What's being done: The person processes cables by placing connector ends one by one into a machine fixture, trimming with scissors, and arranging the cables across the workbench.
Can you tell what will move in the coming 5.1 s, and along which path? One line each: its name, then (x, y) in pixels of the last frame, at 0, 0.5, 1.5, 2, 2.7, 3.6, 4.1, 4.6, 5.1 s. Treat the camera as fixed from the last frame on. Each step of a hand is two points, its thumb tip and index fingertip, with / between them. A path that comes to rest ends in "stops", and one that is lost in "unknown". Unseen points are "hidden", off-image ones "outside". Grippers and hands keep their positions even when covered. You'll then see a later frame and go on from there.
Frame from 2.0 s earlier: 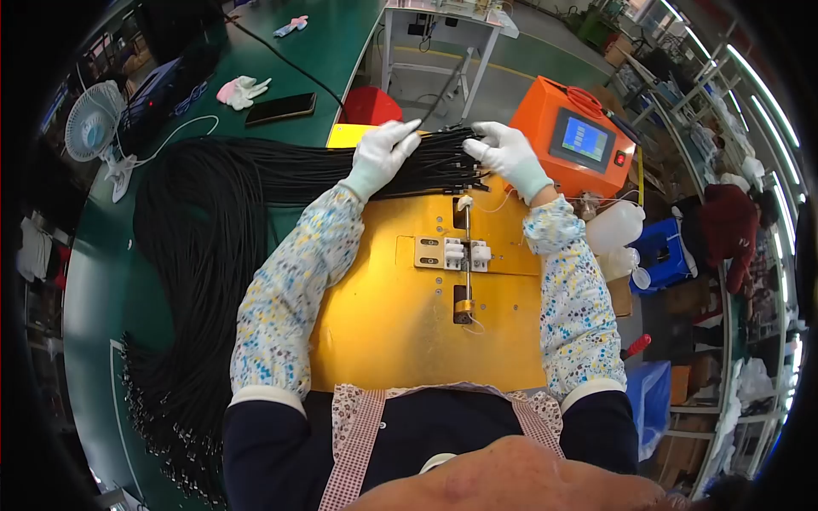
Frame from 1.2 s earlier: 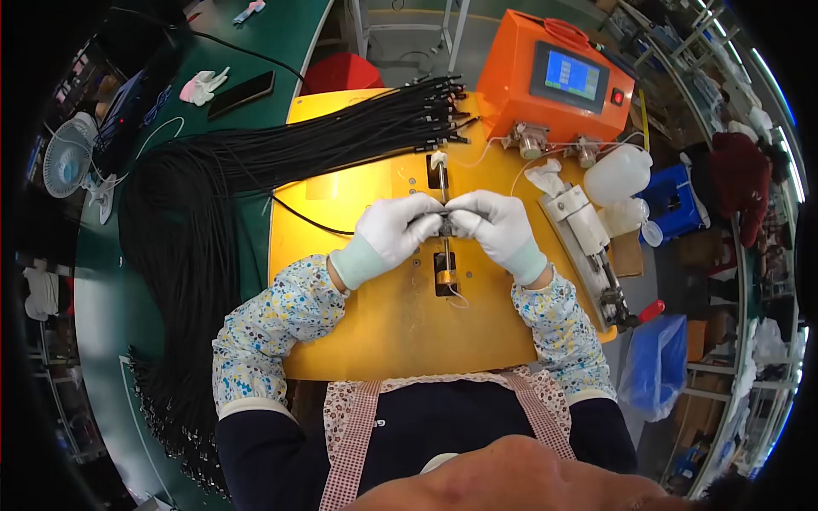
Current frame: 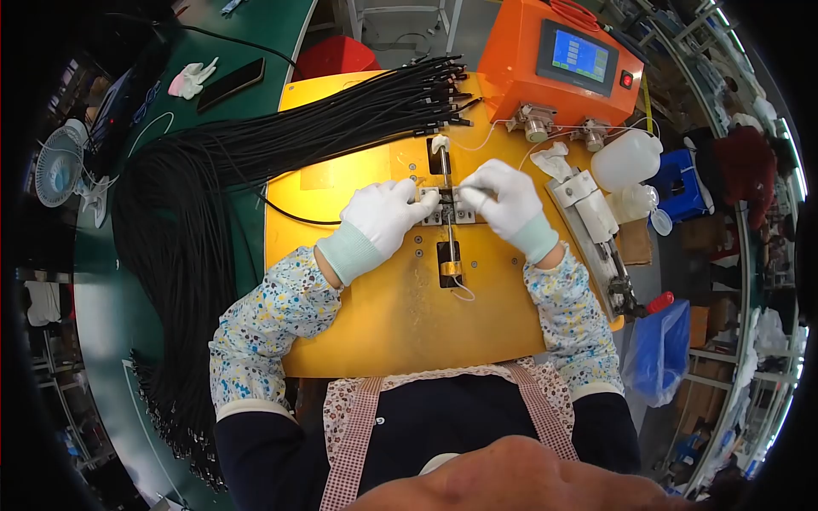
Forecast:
black cable: (302, 218) (299, 218) (374, 297) stops
black cable: hidden hidden (352, 162) (330, 160) (322, 161) (407, 285) stops
black cable: hidden hidden hidden hidden hidden (307, 197) (310, 196) (308, 194) (305, 215)
left hand: (403, 211)/(434, 198) (404, 212)/(432, 198) (403, 229)/(435, 218) (409, 213)/(434, 194) (412, 210)/(433, 196) (412, 208)/(437, 185) (416, 217)/(432, 194) (416, 210)/(438, 193) (404, 210)/(432, 198)
right hand: (467, 190)/(469, 188) (447, 92)/(444, 92) (468, 193)/(466, 188) (454, 151)/(455, 141) (405, 88)/(409, 84) (454, 199)/(457, 193) (449, 136)/(453, 132) (412, 97)/(412, 97) (443, 131)/(442, 120)

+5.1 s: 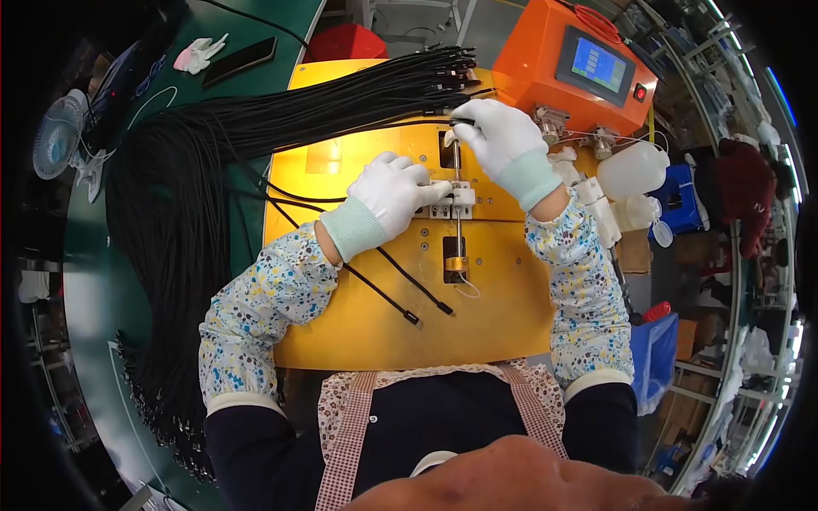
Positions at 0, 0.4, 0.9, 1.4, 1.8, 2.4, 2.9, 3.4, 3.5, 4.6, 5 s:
black cable: (309, 199) (415, 260) (415, 260) (415, 260) (415, 260) (415, 260) (415, 260) (415, 260) (415, 260) hidden hidden
black cable: (373, 126) (314, 178) (317, 187) (320, 188) (314, 196) (313, 199) (423, 244) (423, 244) (423, 244) hidden hidden
black cable: hidden hidden hidden hidden (382, 124) (359, 167) (314, 196) (316, 196) (312, 196) hidden hidden
left hand: (412, 202)/(441, 192) (433, 199)/(440, 188) (418, 209)/(443, 188) (421, 207)/(447, 188) (420, 203)/(446, 187) (415, 226)/(442, 221) (413, 204)/(444, 190) (417, 203)/(445, 190) (417, 201)/(443, 191) (462, 237)/(469, 227) (442, 202)/(446, 193)
right hand: (460, 125)/(458, 114) (463, 196)/(459, 189) (474, 167)/(475, 165) (436, 119)/(433, 112) (445, 117)/(447, 109) (475, 177)/(476, 171) (484, 155)/(483, 151) (470, 83)/(469, 79) (480, 79)/(483, 74) (477, 209)/(475, 200) (474, 195)/(471, 188)

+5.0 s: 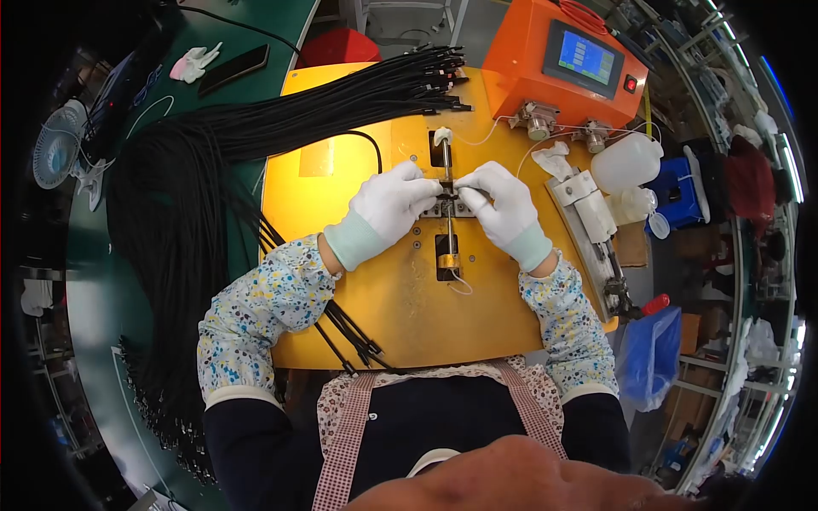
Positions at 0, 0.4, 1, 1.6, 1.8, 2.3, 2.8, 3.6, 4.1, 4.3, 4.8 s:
black cable: (362, 134) (364, 131) (356, 139) (353, 139) (352, 143) (346, 151) (354, 144) (338, 145) (305, 156) (308, 162) (309, 163)
red-handled scissors: (580, 15) (580, 15) (580, 15) (580, 15) (580, 15) (580, 15) (580, 15) (571, 5) (517, 206) (510, 237) (500, 239)
left hand: (432, 200)/(436, 191) (421, 196)/(435, 189) (433, 207)/(443, 191) (427, 213)/(447, 197) (437, 212)/(455, 197) (437, 212)/(451, 197) (427, 201)/(441, 188) (401, 217)/(405, 203) (413, 220)/(426, 203) (420, 233)/(434, 215) (414, 234)/(431, 223)
right hand: (463, 192)/(461, 185) (469, 189)/(470, 181) (467, 203)/(467, 192) (469, 214)/(466, 206) (470, 216)/(464, 210) (480, 203)/(472, 204) (488, 195)/(482, 199) (585, 14)/(573, 6) (530, 223)/(537, 194) (511, 270)/(530, 224) (508, 274)/(528, 237)

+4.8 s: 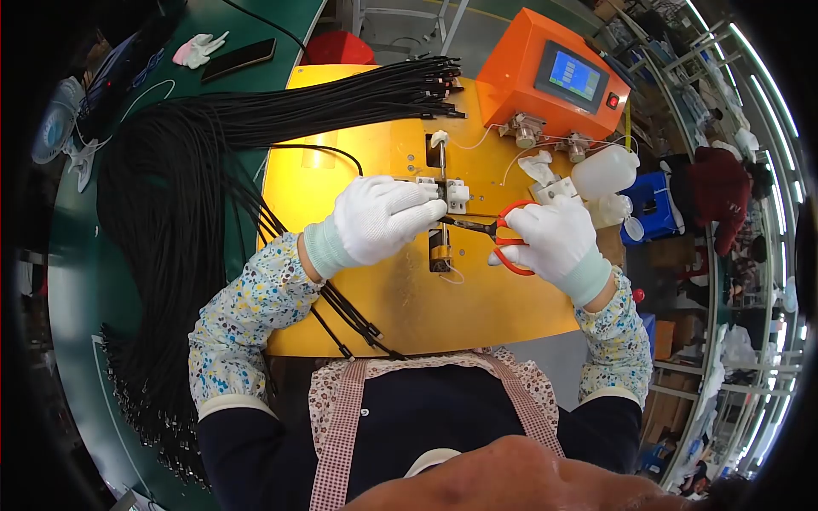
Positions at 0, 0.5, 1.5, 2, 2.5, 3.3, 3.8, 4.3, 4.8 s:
black cable: (327, 148) (326, 153) (329, 155) (331, 163) (365, 163) (380, 157) (356, 139) (354, 138) (364, 142)
red-handled scissors: (493, 230) (492, 239) (490, 247) (505, 257) (670, 280) (666, 229) (609, 49) (564, 28) (577, 33)
left hand: (419, 221)/(436, 210) (427, 230)/(437, 216) (433, 236)/(442, 223) (431, 242)/(446, 231) (440, 240)/(449, 228) (423, 224)/(439, 214) (410, 203)/(419, 194) stops
right hand: (499, 262)/(519, 229) (488, 264)/(517, 245) (481, 287)/(506, 251) (490, 275)/(508, 273) (672, 287)/(675, 283) (662, 244)/(673, 229) (616, 62)/(612, 44) (582, 41)/(572, 28) (585, 33)/(582, 26)

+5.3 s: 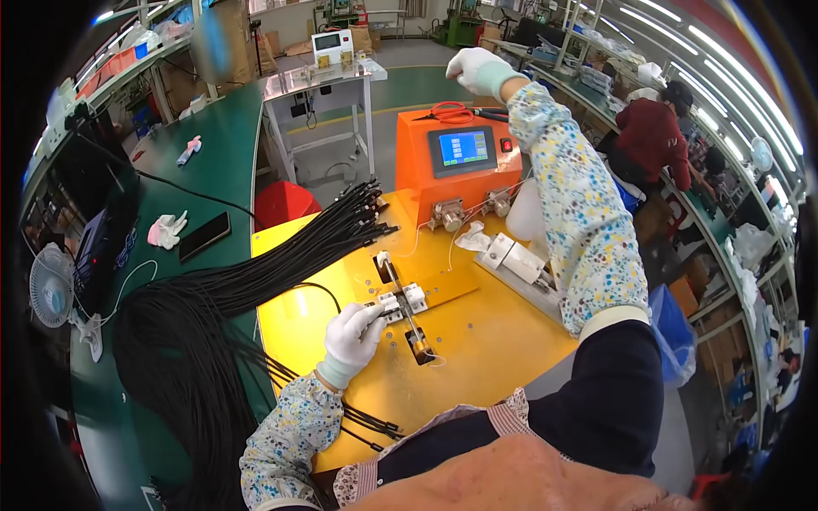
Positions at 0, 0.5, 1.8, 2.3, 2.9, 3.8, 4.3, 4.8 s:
black cable: (320, 286) (312, 291) (328, 275) (330, 274) (331, 273) (369, 387) stops
left hand: (381, 320)/(381, 310) (390, 321)/(396, 305) (371, 316)/(391, 299) (372, 315)/(392, 299) (375, 311)/(392, 297) (365, 287)/(371, 263) (373, 314)/(389, 298) (373, 314)/(393, 298)
right hand: (461, 79)/(449, 76) (419, 304)/(413, 294) (426, 278)/(429, 272) (427, 276)/(430, 272) (427, 277)/(430, 275) (392, 225)/(388, 223) (410, 296)/(418, 291) (429, 289)/(432, 284)

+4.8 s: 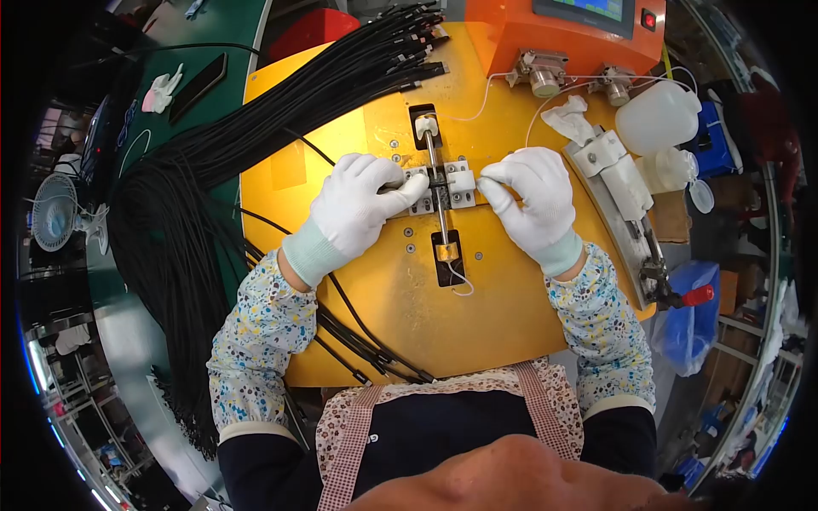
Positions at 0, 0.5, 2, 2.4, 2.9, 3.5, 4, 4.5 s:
black cable: (313, 148) (324, 140) (378, 303) stops
black cable: hidden hidden hidden (384, 159) (272, 211) (271, 208) (276, 220) (280, 218)
left hand: (388, 201)/(424, 183) (383, 197)/(419, 183) (375, 175)/(385, 139) (380, 173)/(386, 140) (406, 208)/(407, 196) (406, 213)/(411, 197) (388, 198)/(409, 174) (393, 206)/(421, 179)
right hand: (485, 183)/(491, 179) (495, 181)/(499, 176) (406, 80)/(405, 75) (428, 163)/(428, 154) (425, 209)/(420, 194) (425, 206)/(426, 191) (444, 183)/(446, 173) (439, 90)/(438, 87)

